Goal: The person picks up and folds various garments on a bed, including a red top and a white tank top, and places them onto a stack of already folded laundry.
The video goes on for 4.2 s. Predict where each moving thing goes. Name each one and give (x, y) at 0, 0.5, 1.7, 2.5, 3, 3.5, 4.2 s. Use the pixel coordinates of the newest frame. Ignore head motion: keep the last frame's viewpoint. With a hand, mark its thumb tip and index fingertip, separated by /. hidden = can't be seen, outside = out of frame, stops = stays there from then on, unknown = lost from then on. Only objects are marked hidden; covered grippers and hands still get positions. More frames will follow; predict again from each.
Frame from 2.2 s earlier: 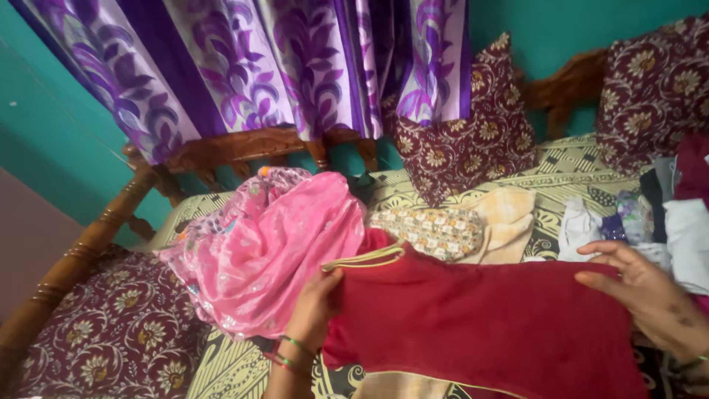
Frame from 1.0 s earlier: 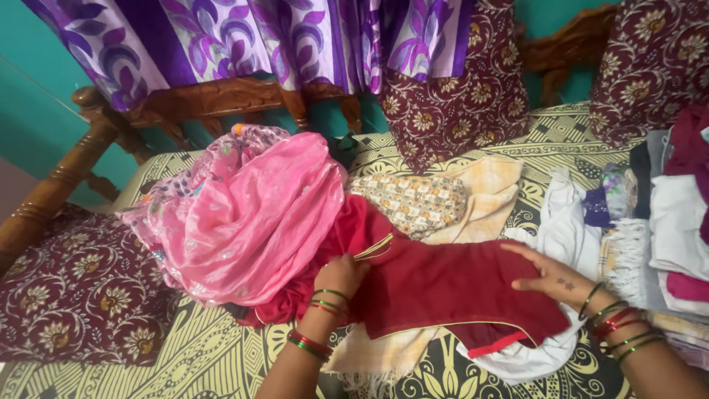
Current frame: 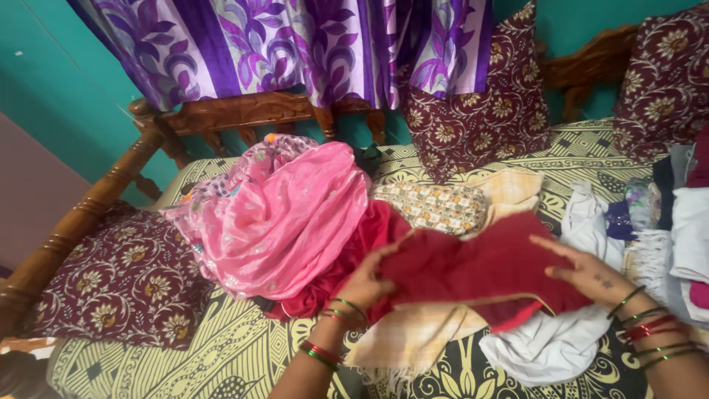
dark red top with gold trim: (474, 269) (459, 267) (456, 267) (479, 269) (482, 273) (489, 274) (479, 296)
left hand: (392, 290)/(397, 250) (391, 281)/(368, 243) (388, 262)/(365, 228) (412, 300)/(439, 280) (382, 285)/(390, 269) (408, 293)/(421, 277) (430, 277)/(432, 274)
right hand: (546, 277)/(530, 242) (531, 288)/(532, 252) (474, 324)/(445, 283) (483, 282)/(470, 263) (469, 300)/(455, 277) (442, 309)/(446, 273) (482, 314)/(473, 296)

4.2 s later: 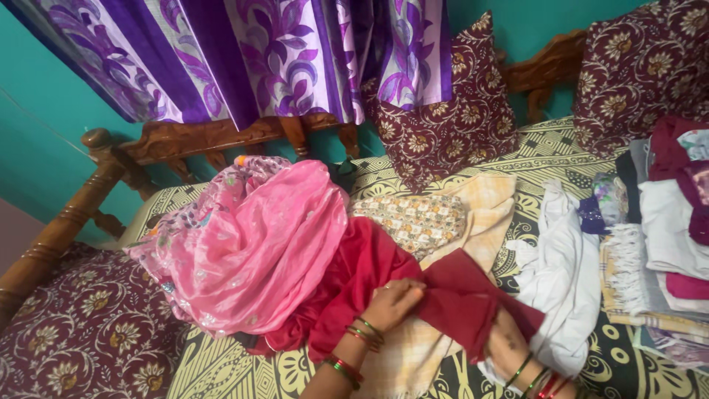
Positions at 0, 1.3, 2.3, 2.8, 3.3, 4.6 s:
dark red top with gold trim: (471, 305) (475, 291) outside outside outside outside
white tank top: (559, 277) (559, 277) (559, 277) (559, 277) (559, 277) (559, 262)
left hand: (420, 292)/(421, 287) (451, 300)/(431, 262) (560, 300)/(544, 248) (554, 287)/(540, 242) (525, 294)/(521, 244) (466, 285)/(468, 261)
right hand: (475, 322)/(464, 304) (456, 293)/(469, 278) outside outside (593, 308)/(567, 267) (642, 212)/(640, 201)

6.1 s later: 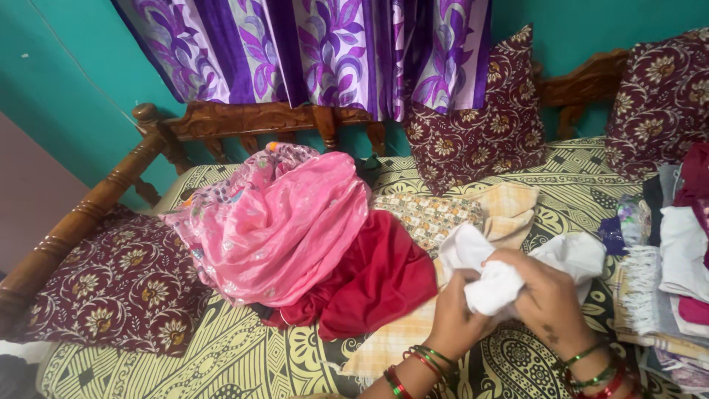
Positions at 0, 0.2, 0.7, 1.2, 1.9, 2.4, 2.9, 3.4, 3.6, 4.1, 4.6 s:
white tank top: (504, 272) (524, 283) (607, 259) (582, 341) (563, 238) (498, 303) (544, 206) (481, 268) (482, 270) (476, 282) (475, 270)
left hand: (496, 303)/(479, 278) (484, 302)/(481, 292) (451, 273)/(455, 254) (343, 265)/(353, 225) (348, 239)/(362, 213) (377, 244)/(374, 261) (358, 235)/(365, 212) (382, 305)/(385, 301) (375, 319)/(378, 308) (393, 290)/(388, 275) (407, 264)/(409, 263)
right hand: (517, 280)/(492, 254) (531, 282)/(534, 253) (673, 281)/(704, 272) (651, 261)/(670, 253) (674, 253)/(678, 243) (622, 272)/(614, 270) outside (614, 306)/(598, 304) (615, 298)/(623, 317) (588, 303)/(596, 322) (563, 281)/(576, 279)

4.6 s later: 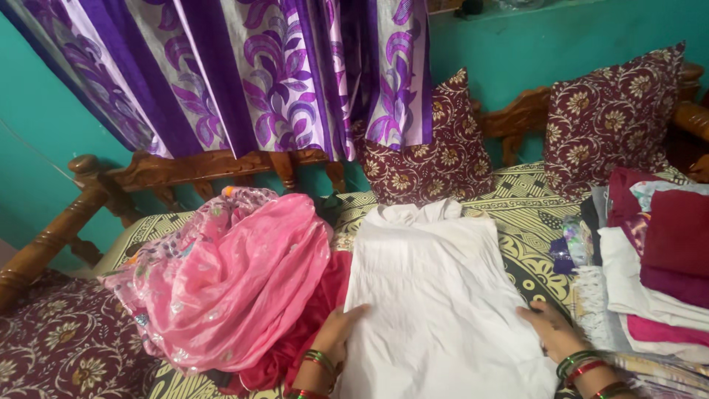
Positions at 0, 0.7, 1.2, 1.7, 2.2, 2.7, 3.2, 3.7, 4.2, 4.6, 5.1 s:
white tank top: (434, 305) (447, 323) (456, 317) (447, 322) (452, 320) (448, 321) (442, 327) (443, 324) (448, 327) (455, 323) (470, 339)
left hand: (365, 308)/(369, 306) (369, 309)/(381, 312) (375, 300)/(384, 291) (336, 293)/(338, 290) (379, 319)/(377, 332) (373, 325)/(366, 330) (344, 292)/(348, 297) (364, 317)/(359, 321) (356, 298)/(356, 300) (333, 283)/(341, 282) (304, 277)/(288, 252)
right hand: (519, 306)/(531, 302) (542, 349)/(540, 347) (524, 304)/(532, 288) (559, 323)/(553, 329) (550, 335)/(547, 341) (541, 333)/(533, 329) (539, 298)/(542, 298) (546, 313)/(529, 307) (541, 302)/(531, 301) (577, 283)/(561, 276) (679, 272)/(666, 254)

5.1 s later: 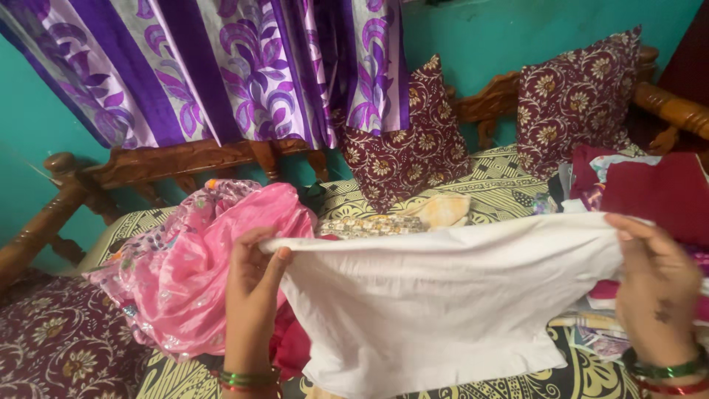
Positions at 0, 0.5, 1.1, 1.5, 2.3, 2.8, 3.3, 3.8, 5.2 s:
white tank top: (438, 297) (439, 296) (434, 307) (438, 230) (396, 307) (397, 308) (396, 307) (396, 308) (398, 297)
left hand: (286, 252)/(270, 230) (289, 260)/(273, 232) (208, 279)/(199, 264) (246, 237)/(236, 211) (293, 352)/(292, 342) (295, 349)/(294, 324) (301, 317)/(303, 303) (280, 355)/(286, 307) (328, 283)/(319, 277)
right hand: (614, 227)/(605, 213) (605, 228)/(619, 183) (614, 212)/(604, 202) (588, 231)/(579, 225) (514, 330)/(508, 322) (487, 328)/(487, 305) (483, 326)/(491, 318) (500, 349)/(498, 301) (419, 324)/(421, 293)

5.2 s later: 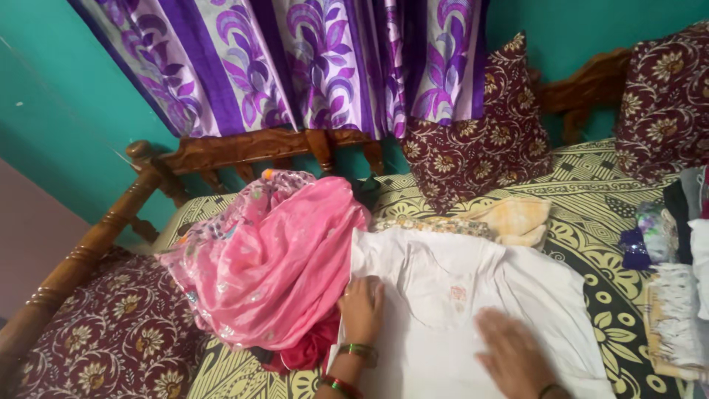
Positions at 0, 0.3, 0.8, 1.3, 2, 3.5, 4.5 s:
white tank top: (460, 316) (456, 310) (457, 304) (462, 304) (460, 305) (464, 305) (460, 288)
left hand: (382, 291)/(371, 283) (389, 251)/(388, 258) (404, 242)/(414, 261) (410, 244)/(412, 245) (408, 240)/(410, 223) (402, 232)/(392, 211) (351, 221)/(340, 198)
right hand: (484, 349)/(488, 314) (471, 356)/(472, 324) (471, 354)/(471, 322) (471, 352)/(473, 319) (477, 264)/(488, 241) (541, 235)/(545, 238) (569, 225)/(566, 211)

